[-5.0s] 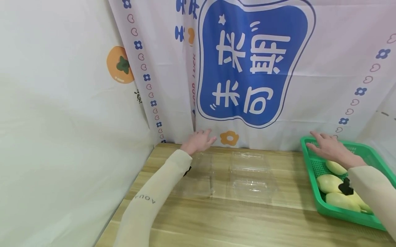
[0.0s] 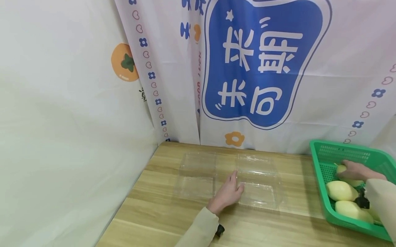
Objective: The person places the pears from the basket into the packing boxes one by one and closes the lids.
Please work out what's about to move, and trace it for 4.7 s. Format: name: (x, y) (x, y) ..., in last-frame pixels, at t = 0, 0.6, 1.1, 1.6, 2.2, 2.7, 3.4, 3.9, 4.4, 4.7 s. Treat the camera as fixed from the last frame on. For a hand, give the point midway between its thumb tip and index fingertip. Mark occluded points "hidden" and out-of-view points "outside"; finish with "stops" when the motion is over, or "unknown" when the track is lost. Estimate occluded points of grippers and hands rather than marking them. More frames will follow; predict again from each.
yellow pear with stem: (350, 175) (351, 172) (350, 170) (348, 164) (343, 157) (336, 152) (321, 156) (312, 162) (301, 171) (294, 174)
right hand: (333, 169) (335, 165) (334, 160) (333, 154) (330, 147) (322, 141) (306, 145) (296, 151) (287, 159) (281, 163)

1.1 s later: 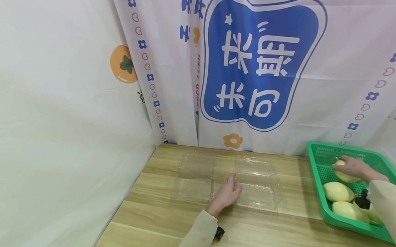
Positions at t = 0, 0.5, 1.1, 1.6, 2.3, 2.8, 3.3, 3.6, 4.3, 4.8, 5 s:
yellow pear with stem: (346, 171) (344, 165) (340, 158) (333, 153) (318, 157) (309, 163) (299, 172) (293, 175) (283, 183) (275, 187) (273, 187)
right hand: (331, 161) (329, 155) (327, 149) (319, 143) (303, 146) (294, 152) (285, 160) (279, 164) (268, 172) (261, 175) (259, 176)

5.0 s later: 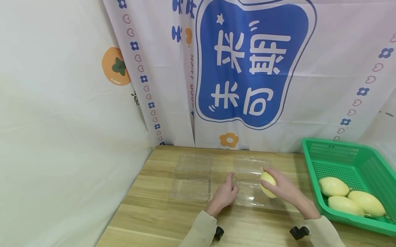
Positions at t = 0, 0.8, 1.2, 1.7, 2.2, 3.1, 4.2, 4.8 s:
yellow pear with stem: (269, 185) (266, 188) (264, 188) (263, 190) (263, 191) stops
right hand: (256, 174) (252, 179) (250, 181) (250, 182) (251, 182) (258, 179) (277, 171) (284, 168)

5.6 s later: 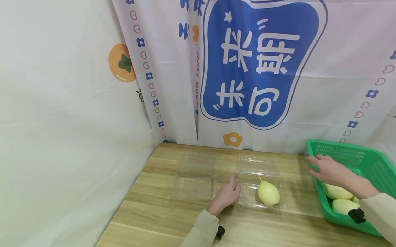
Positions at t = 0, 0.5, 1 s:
right hand: (299, 166) (307, 165) (313, 167)

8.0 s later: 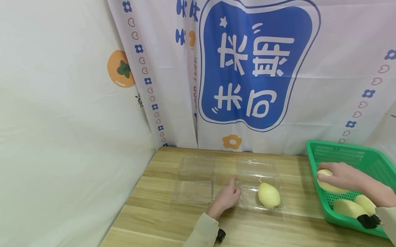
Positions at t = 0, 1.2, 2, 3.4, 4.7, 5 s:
yellow pear: (332, 182) (300, 183) (283, 186) (263, 187) (251, 190) (250, 190)
right hand: (308, 174) (281, 175) (266, 179) (247, 183) (236, 191) (235, 190)

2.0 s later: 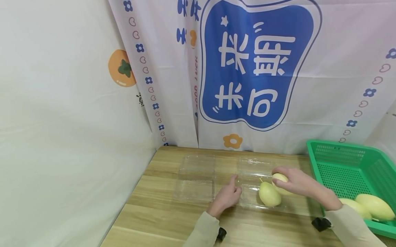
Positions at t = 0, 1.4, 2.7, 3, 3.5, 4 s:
yellow pear: (284, 185) (264, 186) (252, 189) stops
right hand: (267, 178) (248, 182) (237, 190) stops

